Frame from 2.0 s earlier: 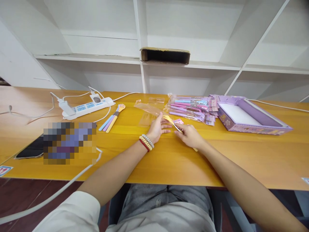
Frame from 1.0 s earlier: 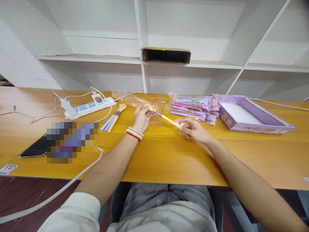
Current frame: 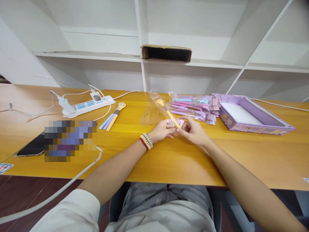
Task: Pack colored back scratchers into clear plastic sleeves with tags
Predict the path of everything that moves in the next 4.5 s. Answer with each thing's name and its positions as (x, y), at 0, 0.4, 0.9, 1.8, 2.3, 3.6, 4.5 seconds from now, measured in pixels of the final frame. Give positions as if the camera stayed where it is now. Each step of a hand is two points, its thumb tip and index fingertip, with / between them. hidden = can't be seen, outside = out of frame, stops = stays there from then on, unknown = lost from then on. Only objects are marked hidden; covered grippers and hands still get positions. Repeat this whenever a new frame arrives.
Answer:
clear plastic sleeve: (163, 109) (163, 116) (164, 117) (164, 112) (165, 116) (168, 112) (174, 109)
left hand: (180, 130)/(178, 126) (180, 132)/(177, 128) (172, 120)/(172, 122) (176, 120)/(174, 121) (176, 123)/(175, 127) (180, 129)/(176, 124) (180, 132)/(181, 121)
right hand: (178, 131)/(179, 121) (180, 128)/(176, 124) (178, 133)/(176, 127) (178, 134)/(176, 120) (177, 135)/(174, 122) (178, 133)/(175, 133) (178, 132)/(179, 124)

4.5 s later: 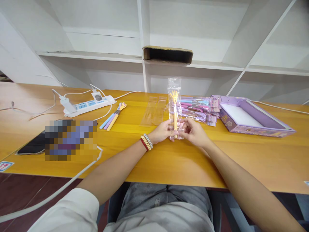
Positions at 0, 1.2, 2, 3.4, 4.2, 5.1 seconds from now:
yellow back scratcher: (175, 115) (179, 117) (177, 118) (178, 132) (182, 152) (182, 152)
clear plastic sleeve: (175, 110) (180, 111) (178, 113) (177, 130) (183, 156) (183, 156)
left hand: (180, 133)/(181, 122) (176, 133)/(175, 132) (178, 135)/(176, 133) (179, 148)/(171, 141) (176, 137)/(175, 129) (176, 128)/(175, 125)
right hand: (178, 133)/(179, 124) (181, 134)/(182, 139) (179, 135)/(185, 140) (178, 132)/(181, 135) (183, 132)/(188, 134) (190, 130)/(193, 126)

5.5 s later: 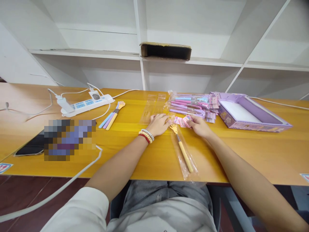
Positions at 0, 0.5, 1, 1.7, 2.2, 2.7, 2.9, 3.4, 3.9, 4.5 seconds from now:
pink paper tag: (187, 121) (181, 118) (180, 113) (174, 114) (172, 116) (171, 116) (171, 115) (172, 115) (171, 117) (171, 118)
left hand: (170, 120)/(170, 119) (168, 118)/(169, 114) (167, 117)/(168, 114) (168, 120)/(169, 115) (171, 118)/(170, 115) (168, 116)/(167, 112) (168, 118)/(165, 109) (169, 117)/(168, 114) stops
right hand: (186, 121)/(187, 123) (180, 121)/(182, 114) (183, 110)/(182, 109) (178, 114)/(179, 115) (173, 117)/(174, 116) (174, 117)/(174, 116) (175, 115)/(176, 115) (174, 115)/(177, 115) (174, 118)/(176, 116) (175, 115)/(175, 117)

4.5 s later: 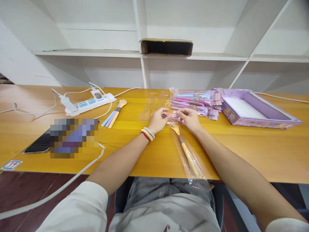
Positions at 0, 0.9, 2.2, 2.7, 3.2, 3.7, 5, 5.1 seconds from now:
yellow back scratcher: (184, 148) (184, 148) (185, 149) (184, 150) (182, 148) (180, 149) (177, 145) (176, 144)
clear plastic sleeve: (187, 153) (187, 153) (187, 154) (186, 154) (184, 153) (181, 154) (177, 149) (177, 148)
left hand: (171, 117)/(170, 112) (171, 117)/(170, 112) (172, 119)/(175, 117) (168, 120)/(174, 119) (172, 120)/(172, 114) (170, 120)/(171, 120) (163, 118)/(170, 112) (165, 119)/(172, 112)
right hand: (177, 112)/(177, 114) (176, 115)/(178, 113) (177, 118)/(177, 116) (177, 119)/(175, 114) (175, 120)/(175, 117) (175, 121)/(175, 119) (176, 116)/(177, 117) (177, 116)/(178, 117)

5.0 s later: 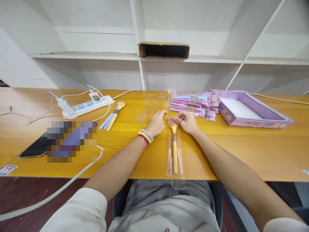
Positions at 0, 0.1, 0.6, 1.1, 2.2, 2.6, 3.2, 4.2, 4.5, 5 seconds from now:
yellow back scratcher: (175, 147) (175, 146) (177, 139) (181, 137) (183, 119) (180, 115) (175, 105) (183, 102) (184, 103) (186, 104)
clear plastic sleeve: (175, 151) (175, 150) (176, 141) (181, 138) (184, 119) (182, 114) (178, 103) (185, 102) (186, 103) (188, 104)
pink paper tag: (173, 119) (174, 119) (182, 115) (185, 113) (200, 104) (201, 100) (204, 89) (210, 101) (210, 103) (211, 107)
left hand: (161, 120)/(169, 114) (163, 121)/(170, 114) (162, 143)/(172, 135) (170, 164)/(171, 161) (174, 126)/(171, 127) (168, 120)/(166, 114) (169, 115)/(169, 114) (173, 130)/(174, 127) stops
right hand: (174, 118)/(176, 118) (175, 118)/(176, 118) (183, 113)/(185, 113) (185, 113)/(187, 112) (201, 103)/(204, 107) (197, 102)/(195, 105) (169, 119)/(170, 117) (176, 103)/(182, 100) (177, 104)/(186, 100) (178, 104)/(180, 102)

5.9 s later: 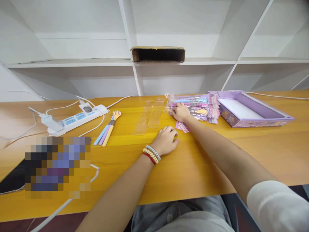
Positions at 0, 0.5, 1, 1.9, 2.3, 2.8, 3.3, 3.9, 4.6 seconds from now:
clear plastic sleeve: (156, 113) (156, 113) (156, 113) (156, 113) (156, 113) (156, 113) (156, 113) (157, 113) (162, 117)
left hand: (177, 140)/(178, 137) (178, 140)/(178, 137) (173, 133)/(174, 131) (157, 128)/(157, 126) (157, 128)/(154, 127) (160, 129)/(157, 126) (161, 129)/(159, 128) (164, 130)/(164, 132) (170, 136)/(170, 138)
right hand: (170, 111)/(173, 112) (180, 111)/(177, 107) (183, 129)/(189, 127) (191, 130)/(189, 125) (191, 128)/(189, 124) (192, 125)/(190, 124) (190, 129)/(188, 123) (185, 130)/(188, 133) (184, 132)/(185, 133)

